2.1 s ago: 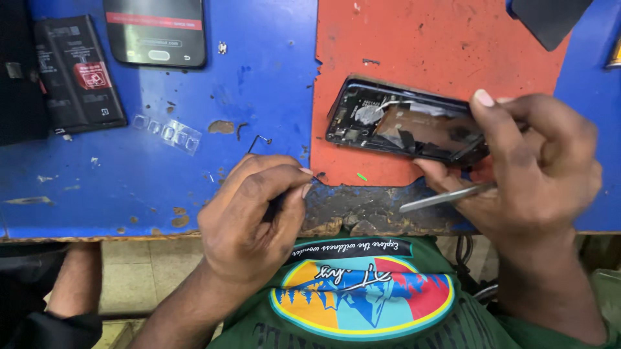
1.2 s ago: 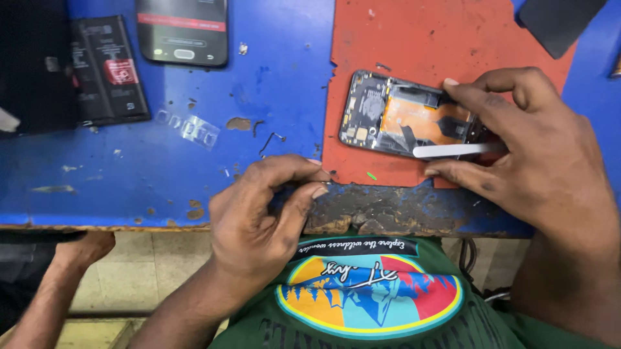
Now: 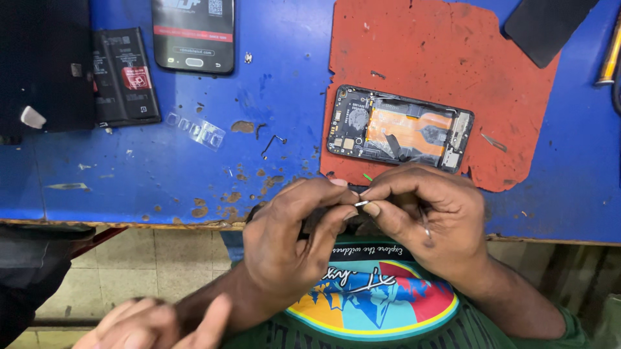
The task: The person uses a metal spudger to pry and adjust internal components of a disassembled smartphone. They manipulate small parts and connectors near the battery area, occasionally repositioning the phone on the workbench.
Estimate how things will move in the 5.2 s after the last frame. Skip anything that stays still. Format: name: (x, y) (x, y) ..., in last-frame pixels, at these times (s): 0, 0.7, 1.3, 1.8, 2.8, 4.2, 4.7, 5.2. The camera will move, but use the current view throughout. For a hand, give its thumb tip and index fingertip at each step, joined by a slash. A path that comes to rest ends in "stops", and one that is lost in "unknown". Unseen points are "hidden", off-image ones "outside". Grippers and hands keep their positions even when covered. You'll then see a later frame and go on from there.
disassembled smartphone: (400, 129) (400, 129) (398, 129) (401, 129) (399, 179) (402, 145) (399, 131) (401, 135)
metal tweezers: (425, 223) (410, 243) (465, 165) (451, 140) hidden (476, 215) (437, 200) (563, 126)
small silver side button: (361, 204) (362, 204) (233, 158) stops
left hand: (352, 203)/(335, 185) (346, 208)/(343, 201) (223, 166)/(219, 156) (263, 153)/(254, 125) (340, 175)/(347, 125) (356, 177)/(362, 143) (357, 167)/(370, 95) (358, 170)/(365, 89)
right hand: (374, 206)/(373, 194) (369, 206)/(382, 188) (459, 163)/(473, 103) (443, 158)/(457, 103) (437, 179)/(457, 135) (433, 166)/(447, 152) (432, 171)/(424, 154) (555, 137)/(572, 137)

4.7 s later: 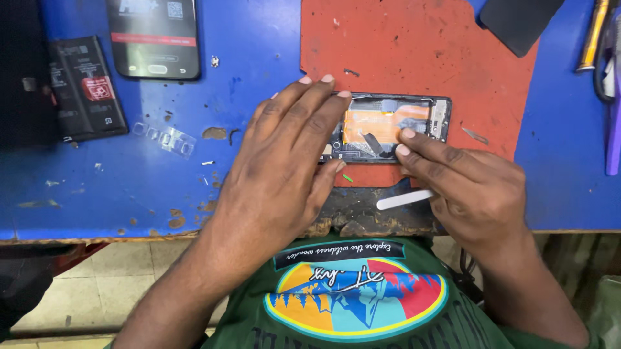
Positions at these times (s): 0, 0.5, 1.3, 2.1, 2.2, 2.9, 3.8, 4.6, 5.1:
metal tweezers: (417, 196) (543, 114) (525, 124) stops
left hand: (336, 166)/(342, 93) (338, 169)/(337, 87) (339, 174)/(338, 92) (343, 176)/(343, 95) stops
right hand: (414, 166)/(404, 149) (536, 126)/(553, 125) (444, 172)/(462, 169) (388, 184)/(383, 168) (386, 184)/(383, 169) (384, 179)/(382, 166) (391, 173)/(389, 157) (391, 178)/(388, 162) (384, 184)/(386, 163)

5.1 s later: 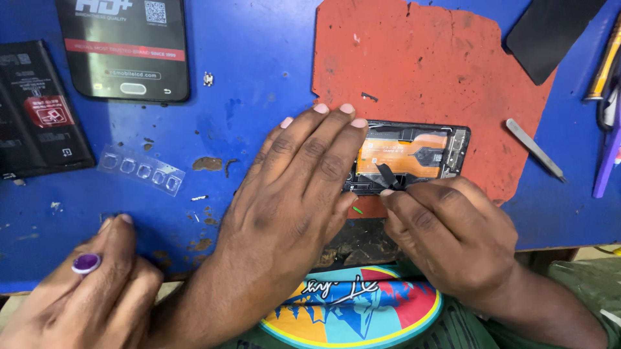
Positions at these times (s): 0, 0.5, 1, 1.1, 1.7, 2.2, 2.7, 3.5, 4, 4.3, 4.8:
metal tweezers: (536, 149) (536, 149) (536, 149) (536, 149) (536, 149) (536, 149) (536, 149) (536, 149) (536, 149) (536, 149) (468, 119)
small scalpel blade: hidden hidden hidden hidden hidden (407, 205) (440, 183) (478, 156) stops
left hand: (350, 201)/(356, 122) (349, 201)/(355, 124) (349, 202)/(355, 127) (351, 201)/(354, 126) (354, 201)/(358, 122) (345, 198)/(353, 128) (311, 279)/(315, 264) (214, 201)/(209, 185) (197, 201)/(199, 188) (180, 219)/(191, 208) (203, 224)/(212, 211)
right hand: (388, 206)/(394, 188) (391, 203)/(395, 190) (392, 205)/(397, 191) (391, 201)/(397, 189) (397, 195)/(401, 185) (419, 202)/(430, 195) (409, 234)/(421, 234) (492, 185)/(491, 176) (487, 178)/(487, 166) (503, 168)/(507, 163) (529, 157)/(555, 129)

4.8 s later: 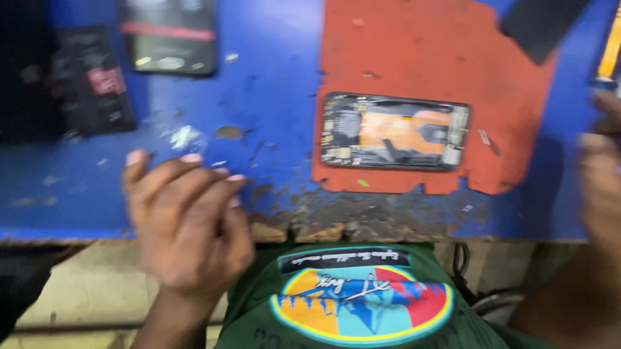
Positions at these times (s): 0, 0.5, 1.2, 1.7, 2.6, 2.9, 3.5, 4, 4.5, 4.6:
metal tweezers: (473, 100) (384, 61) (334, 67) (443, 168) (348, 78) (392, 126) (388, 278) (379, 275) (409, 278) (426, 270)
thin black flex cable: (259, 148) (259, 148) (259, 148) (259, 148) (256, 155) (265, 171) (311, 208) (306, 204) (294, 194) (293, 194)
left hand: (224, 196)/(232, 182) (246, 207)/(254, 182) (248, 211)/(252, 185) (232, 185)/(231, 173) (239, 209)/(237, 179) (230, 202)/(230, 175) (313, 226)/(321, 170) (327, 222)/(329, 167) (318, 210)/(306, 153) (319, 208)/(306, 153)
right hand: (547, 144)/(572, 112) (353, 106)/(368, 66) (315, 99)/(322, 71) (384, 172)/(415, 154) (315, 109)/(331, 81) (347, 152)/(368, 126) (389, 287)/(382, 274) (376, 285)/(382, 277) (384, 272)/(401, 271) (392, 259)/(415, 259)

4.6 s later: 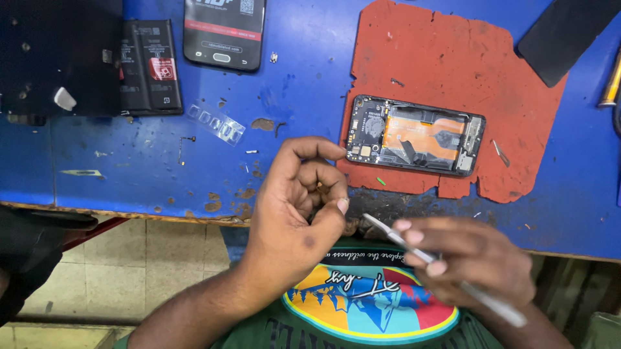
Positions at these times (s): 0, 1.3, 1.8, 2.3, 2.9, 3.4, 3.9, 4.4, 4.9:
metal tweezers: (444, 271) (535, 151) stops
thin black flex cable: (321, 189) (332, 191) hidden hidden (349, 194) (347, 196) stops
small scalpel blade: (501, 153) (500, 152) hidden hidden (356, 192) (353, 197) stops
left hand: (344, 204)/(336, 151) (321, 206)/(323, 194) (330, 200)/(336, 191) (339, 202)/(340, 173) (343, 201)/(333, 149) (344, 203)/(318, 147) (344, 204)/(317, 147) (346, 208)/(317, 148) (342, 204)/(314, 148)
right hand: (410, 259)/(434, 260) (493, 163)/(509, 162) (444, 185)/(456, 165) (387, 199)/(393, 187) (365, 206)/(373, 190) (360, 205)/(367, 190) (359, 204)/(365, 191) (359, 202)/(365, 191) (357, 203)/(360, 190)

